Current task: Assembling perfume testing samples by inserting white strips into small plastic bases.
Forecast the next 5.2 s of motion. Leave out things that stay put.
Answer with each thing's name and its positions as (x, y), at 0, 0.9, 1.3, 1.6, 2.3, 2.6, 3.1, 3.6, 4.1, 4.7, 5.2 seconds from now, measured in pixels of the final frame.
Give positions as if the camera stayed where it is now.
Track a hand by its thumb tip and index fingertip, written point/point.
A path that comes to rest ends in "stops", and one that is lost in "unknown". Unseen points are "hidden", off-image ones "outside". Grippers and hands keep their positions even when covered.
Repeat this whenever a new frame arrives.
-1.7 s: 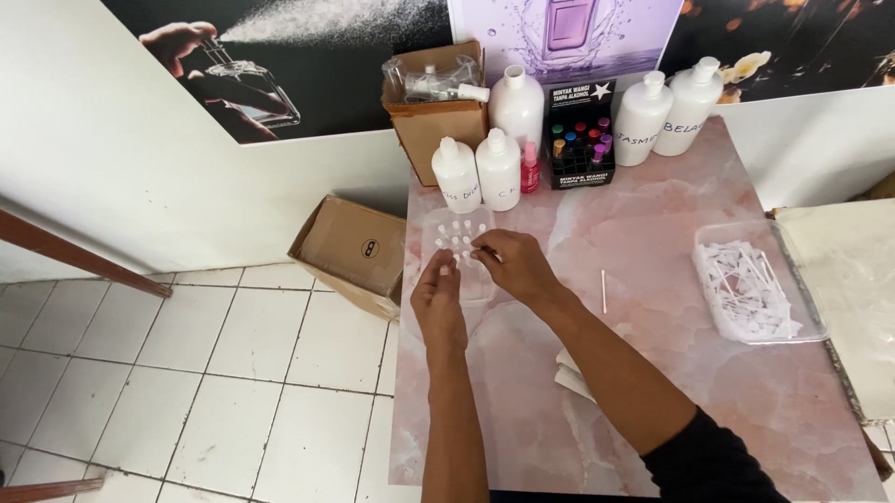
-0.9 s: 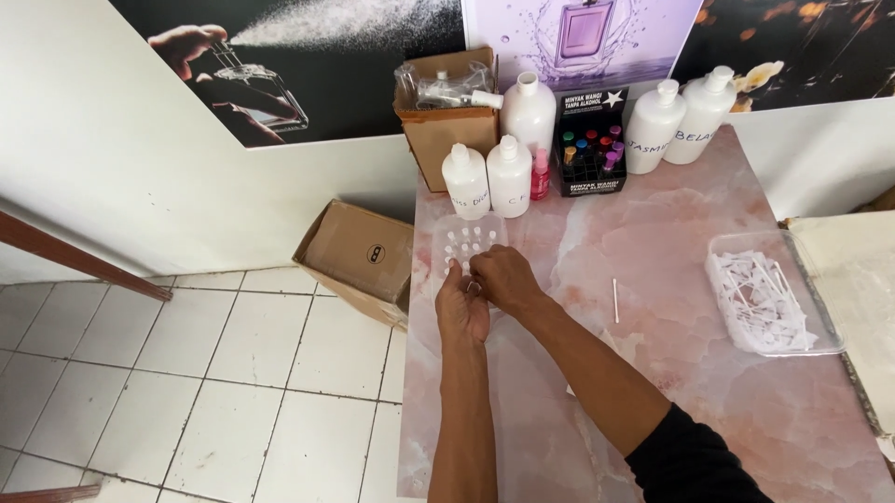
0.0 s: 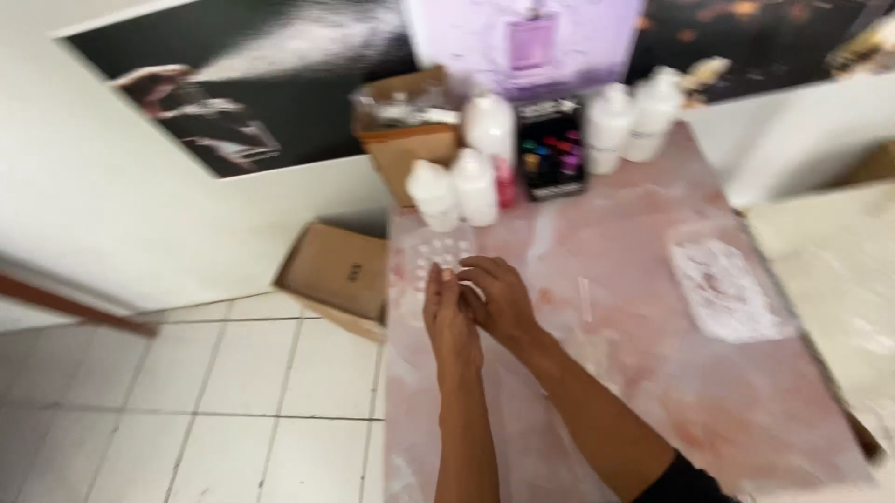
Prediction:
thin white stick: (585, 299) (585, 299) (585, 299) (585, 299) (585, 299) (585, 299) (585, 299) (585, 299) (585, 299) (579, 298) (637, 288)
small clear vial: hidden hidden hidden hidden hidden (814, 258) (599, 318) (554, 311) (544, 310) (553, 313) (545, 307)
left hand: (446, 274)/(435, 267) (621, 367)/(608, 332) (761, 317)/(769, 310) (814, 268)/(817, 259) (829, 274)/(833, 258) (786, 275)/(793, 264) (602, 317)/(604, 298) (564, 315)/(552, 300) (553, 311)/(544, 294) (558, 317)/(551, 299) (552, 314)/(544, 295)
right hand: (462, 286)/(457, 279) (629, 343)/(624, 335) (777, 329)/(772, 321) (866, 271)/(872, 262) (829, 262)/(836, 243) (820, 265)/(830, 245) (607, 313)/(607, 300) (579, 302)/(574, 296) (589, 298)/(583, 292) (576, 286)/(586, 281) (570, 336)/(566, 324)

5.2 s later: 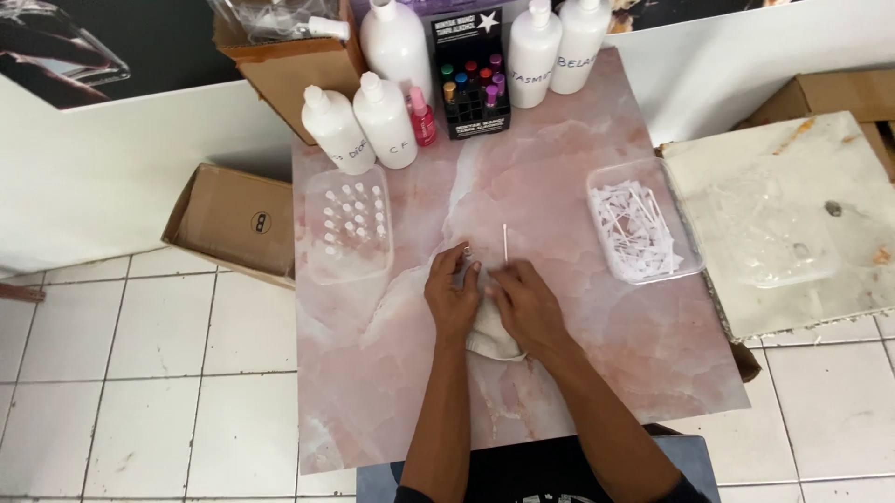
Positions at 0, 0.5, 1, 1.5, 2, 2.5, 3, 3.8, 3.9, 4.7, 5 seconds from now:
off-white cloth: (492, 333) (492, 333) (503, 264) (488, 269) (510, 264) (519, 258) (493, 286) stops
small clear vial: (467, 257) (469, 262) (482, 261) (474, 262) (474, 280) (483, 262) hidden hidden hidden hidden hidden
left hand: (475, 265)/(466, 245) (476, 267)/(468, 248) (481, 275)/(479, 251) (477, 272)/(474, 250) (481, 287)/(469, 270) (488, 268)/(479, 249) (488, 271)/(490, 255) (495, 267)/(484, 249) (490, 266)/(482, 247) (487, 268)/(476, 247) (490, 270)/(488, 250)
right hand: (493, 287)/(489, 275) (520, 278)/(521, 272) (521, 258)/(512, 246) (475, 305)/(484, 260) (539, 260)/(526, 263) (543, 249)/(546, 241) (496, 271)/(498, 253) (501, 273)/(500, 262) (501, 271)/(499, 262) (497, 274)/(501, 257) (504, 271)/(503, 265)

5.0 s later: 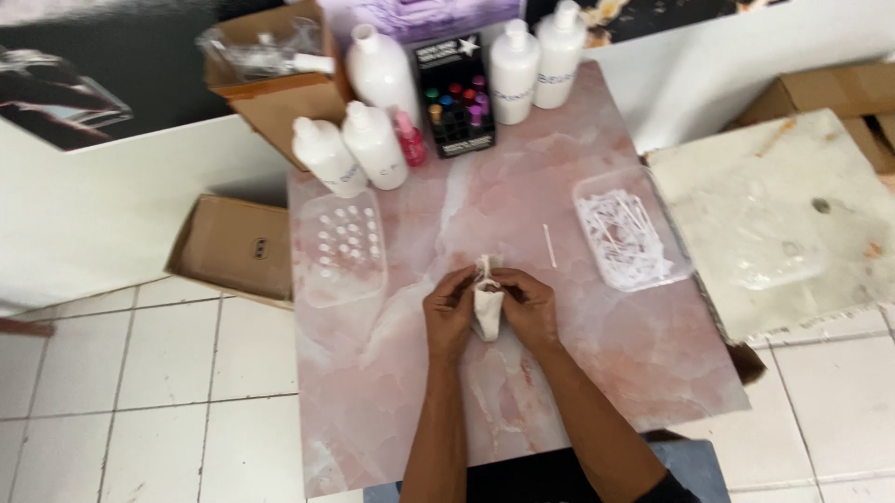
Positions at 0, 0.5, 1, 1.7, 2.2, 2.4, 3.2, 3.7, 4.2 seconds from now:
left hand: (478, 285)/(474, 266) (488, 290)/(485, 268) (488, 290)/(489, 278) (480, 291)/(487, 276) (476, 289)/(480, 272) (478, 289)/(482, 271) (471, 284)/(470, 261) (482, 292)/(481, 272) (474, 288)/(481, 281)

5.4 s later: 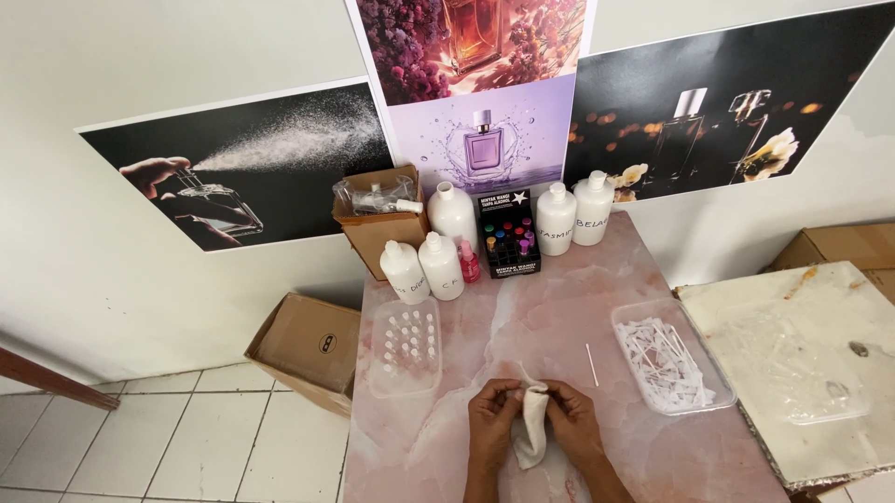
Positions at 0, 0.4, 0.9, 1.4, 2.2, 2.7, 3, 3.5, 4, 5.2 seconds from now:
left hand: (524, 392)/(522, 384) (525, 396)/(517, 377) (528, 397)/(529, 382) (523, 394)/(524, 385) (525, 391)/(521, 380) (526, 399)/(527, 384) (537, 404)/(536, 392) (523, 394)/(518, 381) (538, 400)/(541, 390) (532, 402)/(531, 384)

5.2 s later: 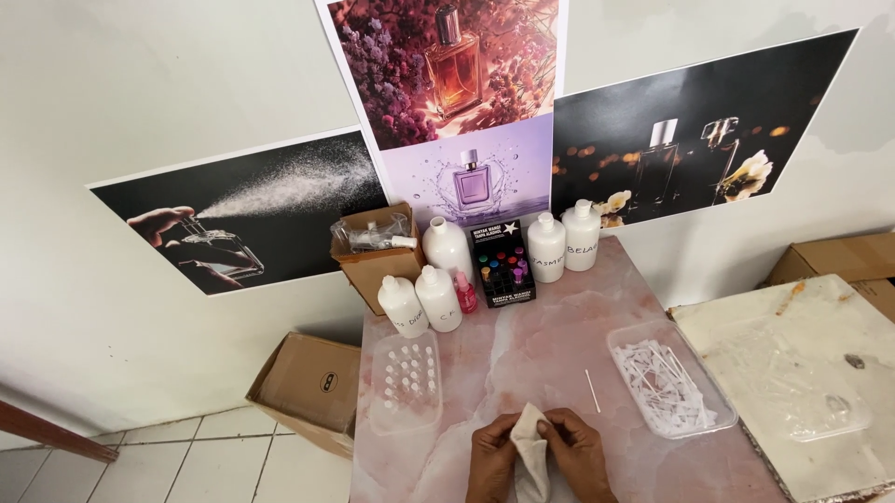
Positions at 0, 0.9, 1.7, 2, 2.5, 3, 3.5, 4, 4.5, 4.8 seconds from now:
left hand: (534, 432)/(532, 413) (534, 427)/(533, 420) (521, 420)/(523, 421) (524, 423)/(525, 421) (528, 430)/(511, 436) (524, 421)/(523, 420) (524, 420)/(522, 411) (521, 422)/(525, 431) (521, 418)/(524, 417) (517, 417)/(523, 421)

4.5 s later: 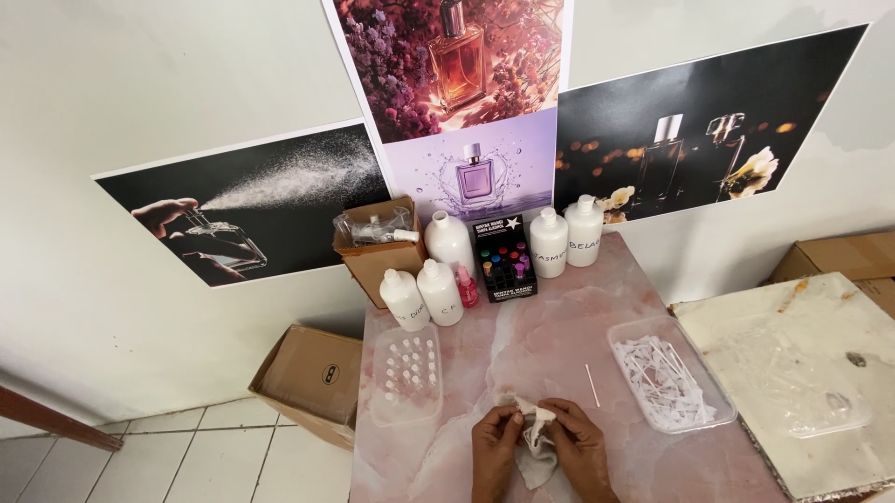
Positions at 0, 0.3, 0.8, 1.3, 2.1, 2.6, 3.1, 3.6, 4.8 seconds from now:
off-white cloth: (536, 437) (526, 437) (533, 449) (530, 438) (526, 459) (531, 431) (532, 452) (532, 453) (539, 448)
left hand: (522, 414)/(526, 413) (519, 413)/(524, 416) (530, 422)/(533, 418) (524, 420)/(524, 418) (526, 422)/(526, 429) (523, 418)/(525, 412) (526, 427)/(525, 423) (530, 430)/(527, 424) (539, 436)/(538, 420)
right hand: (548, 421)/(538, 406) (529, 432)/(529, 419) (540, 425)/(535, 423) (534, 433)/(532, 412) (528, 443)/(528, 434) (542, 435)/(527, 419) (541, 431)/(535, 423) (534, 433)/(532, 414) (550, 423)/(541, 418)

